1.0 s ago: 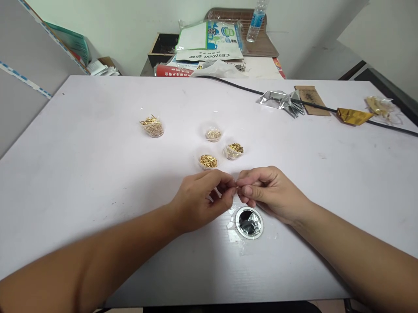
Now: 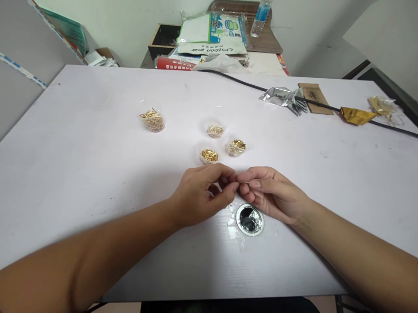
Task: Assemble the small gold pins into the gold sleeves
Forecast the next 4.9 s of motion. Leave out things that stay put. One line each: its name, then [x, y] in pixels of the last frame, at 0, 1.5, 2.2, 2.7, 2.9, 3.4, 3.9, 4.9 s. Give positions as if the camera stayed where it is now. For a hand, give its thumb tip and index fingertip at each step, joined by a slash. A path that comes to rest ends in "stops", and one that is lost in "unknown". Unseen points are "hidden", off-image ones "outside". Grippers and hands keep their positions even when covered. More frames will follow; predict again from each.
small gold pin: hidden [240, 183] [242, 184] [242, 183] [241, 184] [242, 184] [250, 183] [243, 185]
left hand: [235, 187]/[234, 185] [235, 187]/[240, 187] [236, 185]/[240, 189] [236, 186]/[241, 187] [235, 188]/[241, 190] [234, 187]/[240, 191] [242, 187]/[234, 201] [245, 187]/[233, 201]
right hand: [248, 185]/[242, 178] [247, 184]/[247, 182] [247, 188]/[252, 183] [250, 186]/[249, 182] [249, 185]/[248, 182] [249, 185]/[249, 182] [255, 184]/[256, 182] [252, 187]/[253, 185]

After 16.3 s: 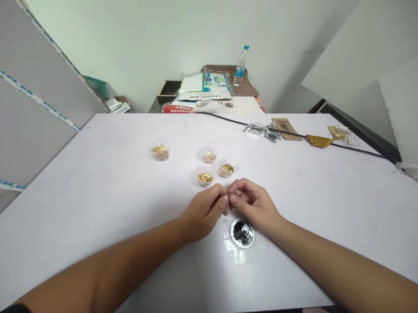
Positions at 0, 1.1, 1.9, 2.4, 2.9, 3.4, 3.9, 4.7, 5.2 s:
left hand: [226, 198]/[226, 207] [205, 154]/[207, 156] [219, 140]/[221, 141] [227, 183]/[220, 192] [227, 192]/[224, 190] [227, 199]/[228, 190] [232, 200]/[231, 205] [224, 196]/[223, 206] [225, 197]/[227, 205]
right hand: [230, 197]/[231, 194] [224, 197]/[221, 201] [226, 194]/[223, 197] [231, 200]/[228, 203] [233, 195]/[228, 193] [233, 199]/[230, 200] [234, 198]/[237, 202] [233, 198]/[230, 198] [237, 198]/[229, 197]

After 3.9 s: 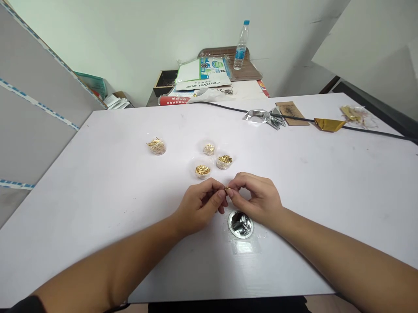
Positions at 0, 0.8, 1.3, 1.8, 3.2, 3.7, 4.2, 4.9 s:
left hand: [226, 193]/[226, 198] [219, 188]/[218, 199] [220, 189]/[222, 198] stops
right hand: [228, 191]/[231, 194] [228, 191]/[224, 191] [233, 190]/[223, 190] [234, 191]/[226, 195] [233, 192]/[230, 198] [233, 193]/[227, 198] [235, 192]/[240, 200] [235, 191]/[238, 200]

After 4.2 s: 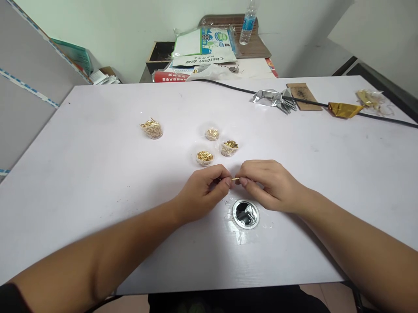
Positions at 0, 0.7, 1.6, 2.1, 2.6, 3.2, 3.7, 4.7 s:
right hand: [243, 181]/[248, 189] [242, 179]/[246, 189] [240, 180]/[241, 191] [242, 180]/[243, 189] [239, 180]/[238, 189] [240, 178]/[245, 188] [238, 177]/[245, 190] [237, 177]/[237, 189]

